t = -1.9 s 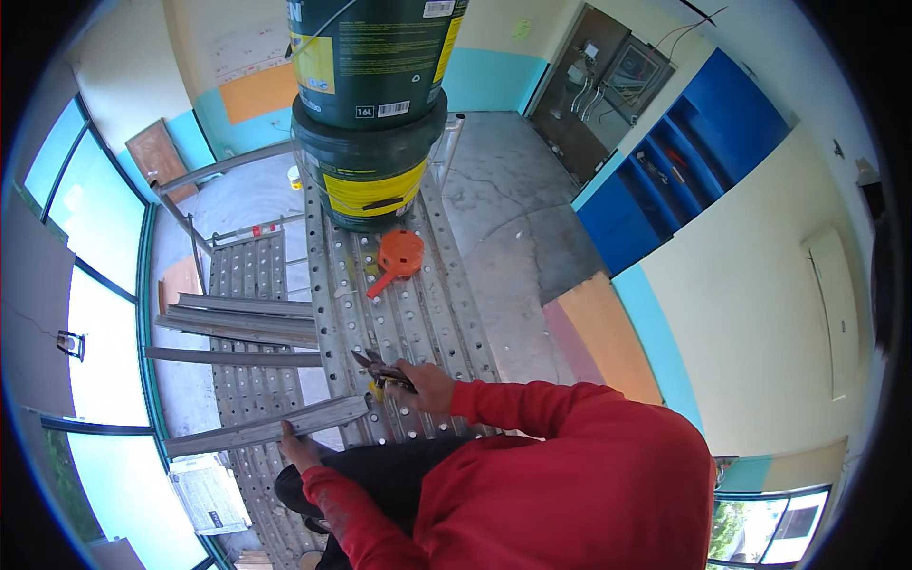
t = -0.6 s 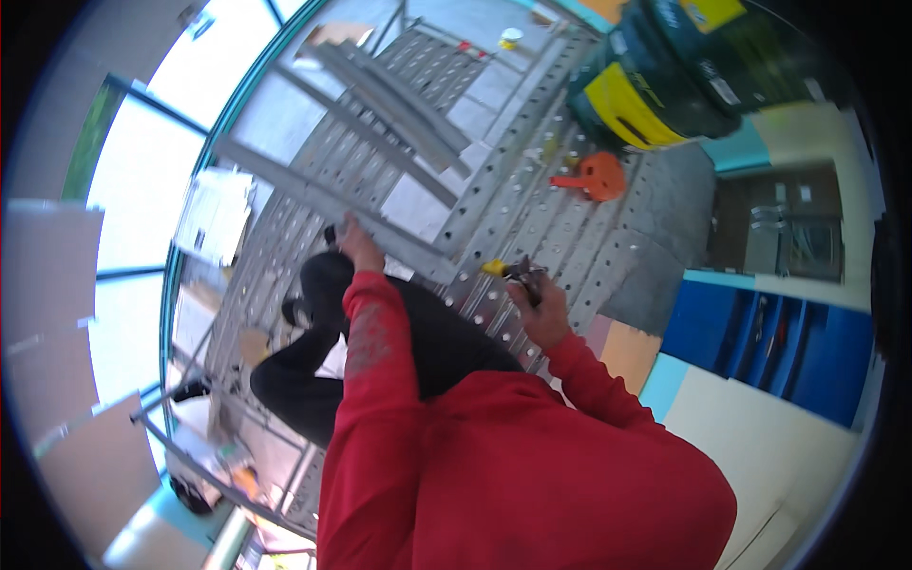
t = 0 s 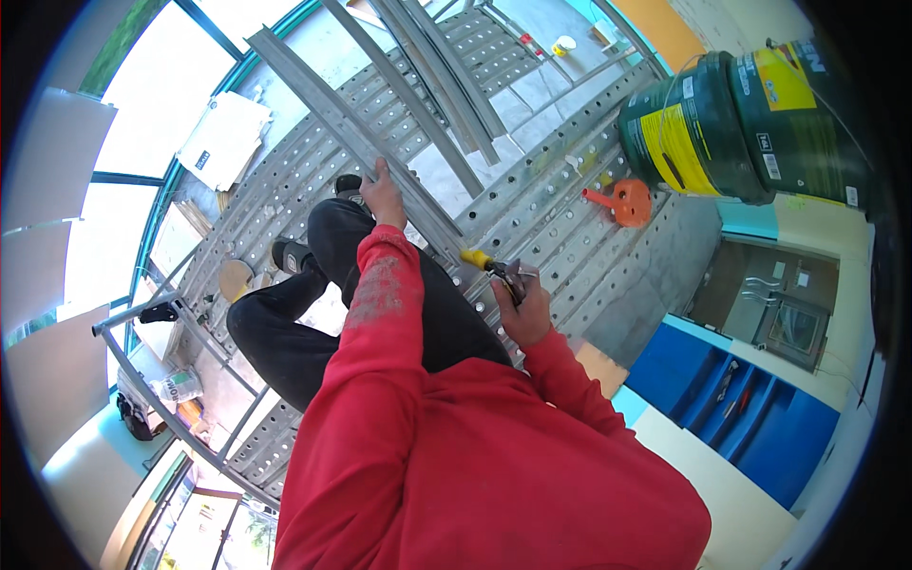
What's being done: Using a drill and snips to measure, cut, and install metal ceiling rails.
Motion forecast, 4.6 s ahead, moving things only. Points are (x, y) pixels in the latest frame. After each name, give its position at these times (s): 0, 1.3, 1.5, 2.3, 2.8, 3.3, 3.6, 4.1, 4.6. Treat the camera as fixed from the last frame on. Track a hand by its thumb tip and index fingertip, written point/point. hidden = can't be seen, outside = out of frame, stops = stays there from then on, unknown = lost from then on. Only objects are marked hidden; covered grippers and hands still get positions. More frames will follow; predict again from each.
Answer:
grey metal ceiling rail: (363, 147) (210, 190) (145, 223) (44, 310) hidden hidden hidden hidden hidden
black and yellow tin snips: (510, 281) (510, 267) (492, 257) hidden hidden hidden hidden hidden hidden
left hand: (379, 153)/(385, 156) (237, 203)/(258, 178) (224, 216)/(210, 211) (137, 241)/(110, 282) unknown
right hand: (495, 286)/(513, 264) (501, 292)/(504, 253) (492, 281)/(498, 251) (471, 234)/(481, 210) unknown

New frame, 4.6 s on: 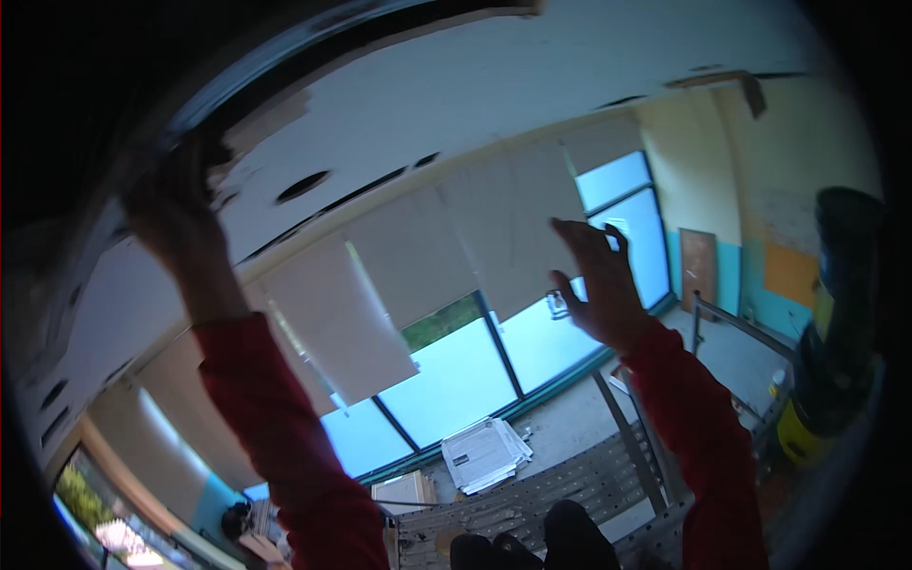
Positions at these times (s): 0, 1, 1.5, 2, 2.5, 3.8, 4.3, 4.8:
grey metal ceiling rail: (200, 107) (244, 75) (255, 82) (265, 74) (288, 83) (308, 73) (282, 56) (290, 85)
left hand: (144, 146)/(151, 124) (202, 87)/(194, 84) (197, 101)/(198, 82) (199, 96)/(211, 72) (191, 138)/(200, 104) (232, 113)/(248, 80) (218, 91)/(231, 61) (171, 140)/(200, 131)
right hand: (567, 268)/(564, 217) (555, 290)/(555, 241) (563, 289)/(565, 239) (512, 242)/(515, 188) (488, 104)/(498, 88) outside/(460, 4) outside (502, 6)/outside

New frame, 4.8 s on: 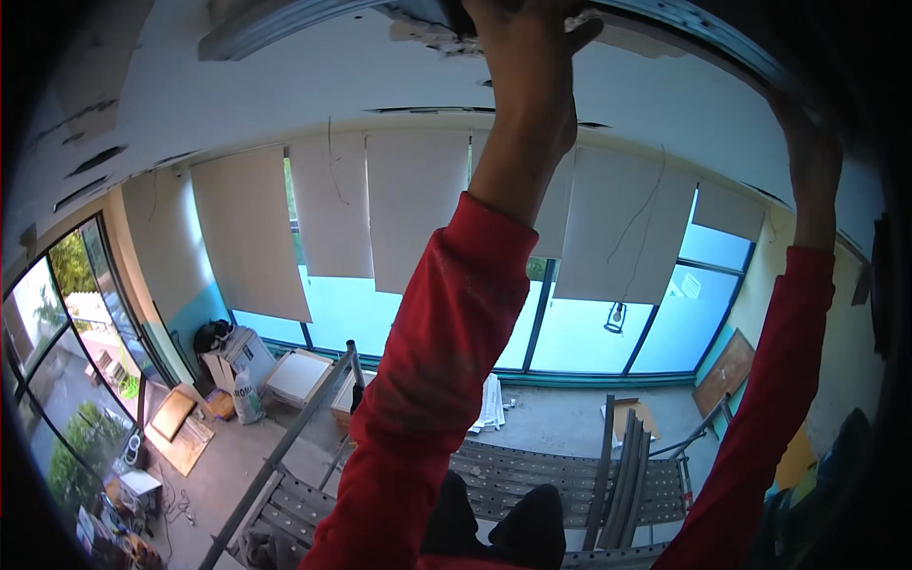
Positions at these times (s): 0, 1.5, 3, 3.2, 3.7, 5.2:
grey metal ceiling rail: (627, 11) (685, 9) (304, 323) (484, 456) (524, 539) (530, 542)
black and yellow tin snips: hidden hidden outside outside outside (593, 556)
left hand: outside outside (299, 311)/(322, 309) (486, 455)/(490, 453) (575, 537)/(558, 538) (575, 542)/(557, 544)
right hand: (789, 103)/(788, 83) (777, 98)/(795, 80) outside outside outside outside

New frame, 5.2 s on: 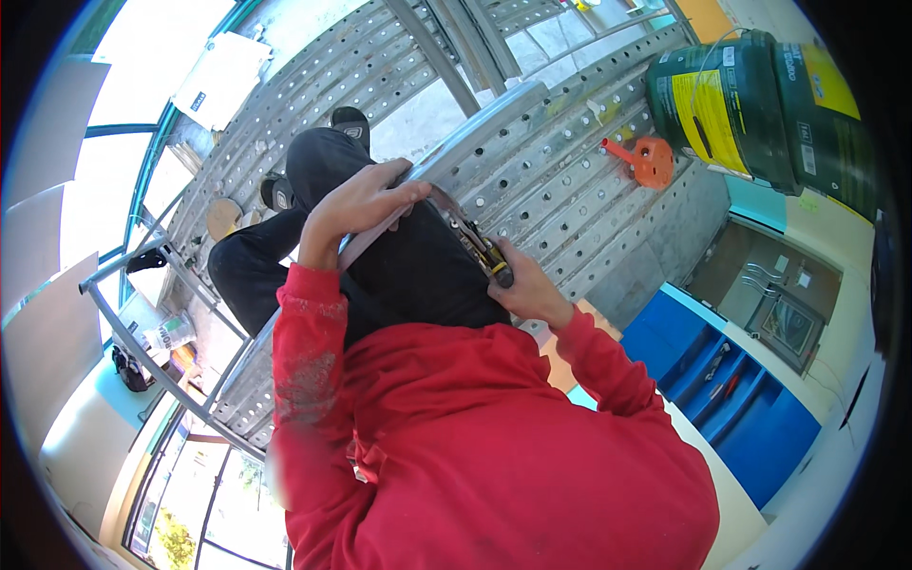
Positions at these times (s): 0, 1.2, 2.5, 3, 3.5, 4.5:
grey metal ceiling rail: (363, 239) (361, 255) (360, 244) (359, 205) (378, 197) (385, 195)
black and yellow tin snips: (477, 245) (466, 247) (458, 242) (481, 245) (486, 241) (487, 231)
left hand: (427, 181)/(407, 194) (416, 224)/(413, 180) (409, 206)/(410, 168) (399, 184)/(396, 176) (403, 198)/(402, 182) (403, 202)/(408, 184)
right hand: (493, 280)/(490, 233) (480, 255)/(477, 230) (480, 253)/(480, 228) (495, 276)/(499, 238) (488, 278)/(487, 236) (478, 267)/(475, 222)

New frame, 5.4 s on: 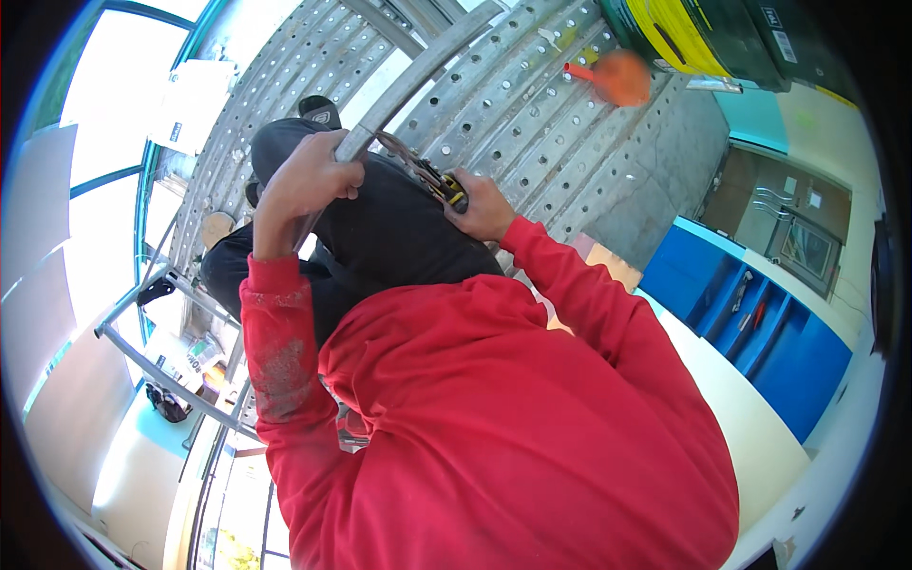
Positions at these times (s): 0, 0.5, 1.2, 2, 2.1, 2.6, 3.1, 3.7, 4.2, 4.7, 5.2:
grey metal ceiling rail: (332, 174) (335, 165) (306, 127) (304, 127) (301, 125) (288, 136) (285, 132) (285, 141) (289, 148) (287, 156) (287, 159)
black and yellow tin snips: (430, 175) (428, 175) (434, 118) (430, 112) (423, 110) (412, 115) (409, 107) (406, 120) (407, 124) (445, 136) (436, 130)
left hand: (357, 169)/(358, 162) (361, 169)/(357, 158) (271, 166)/(276, 146) (276, 159)/(284, 132) (271, 161)/(280, 132) (275, 150)/(265, 135) (257, 167)/(263, 135) (276, 152)/(261, 142) (276, 161)/(265, 150) (257, 194)/(265, 168) (258, 195)/(267, 168)
right hand: (446, 202)/(447, 179) (444, 199)/(447, 177) (441, 158)/(451, 145) (434, 141)/(454, 143) (434, 145)/(452, 144) (432, 155)/(447, 160) (421, 143)/(442, 146) (422, 163)/(439, 170) (427, 165)/(445, 165) (463, 183)/(465, 163) (457, 173)/(458, 151)

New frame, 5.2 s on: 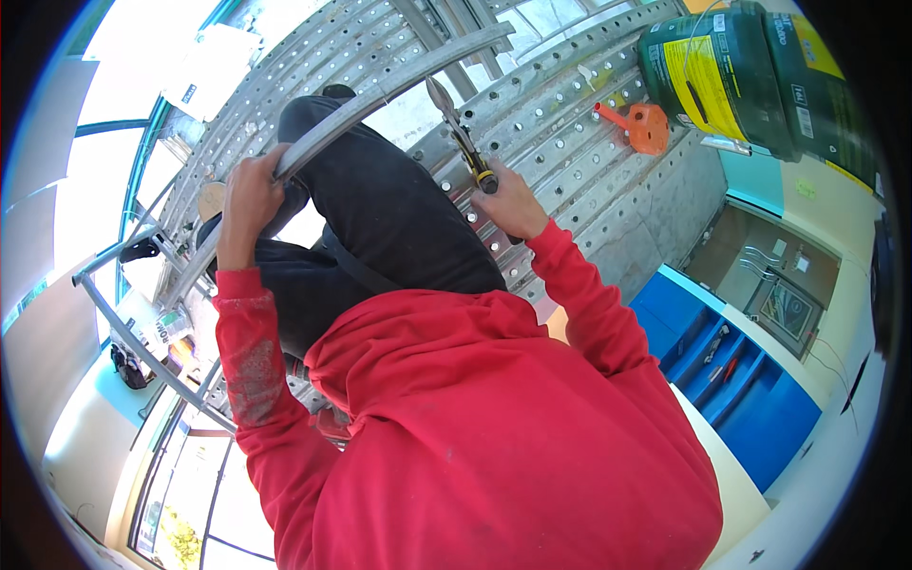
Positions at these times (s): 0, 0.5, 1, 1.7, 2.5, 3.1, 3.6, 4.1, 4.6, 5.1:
black and yellow tin snips: (465, 142) (460, 135) (461, 130) (460, 130) (458, 125) (455, 126) (455, 125) (454, 135) (450, 130) (447, 132)
right hand: (478, 189)/(481, 167) (475, 184)/(476, 164) (470, 174)/(480, 159) (464, 160)/(477, 158) (465, 170)/(472, 133) (457, 170)/(463, 138) (459, 167)/(466, 148) (464, 175)/(472, 150) (461, 174)/(467, 146) (463, 176)/(469, 156)

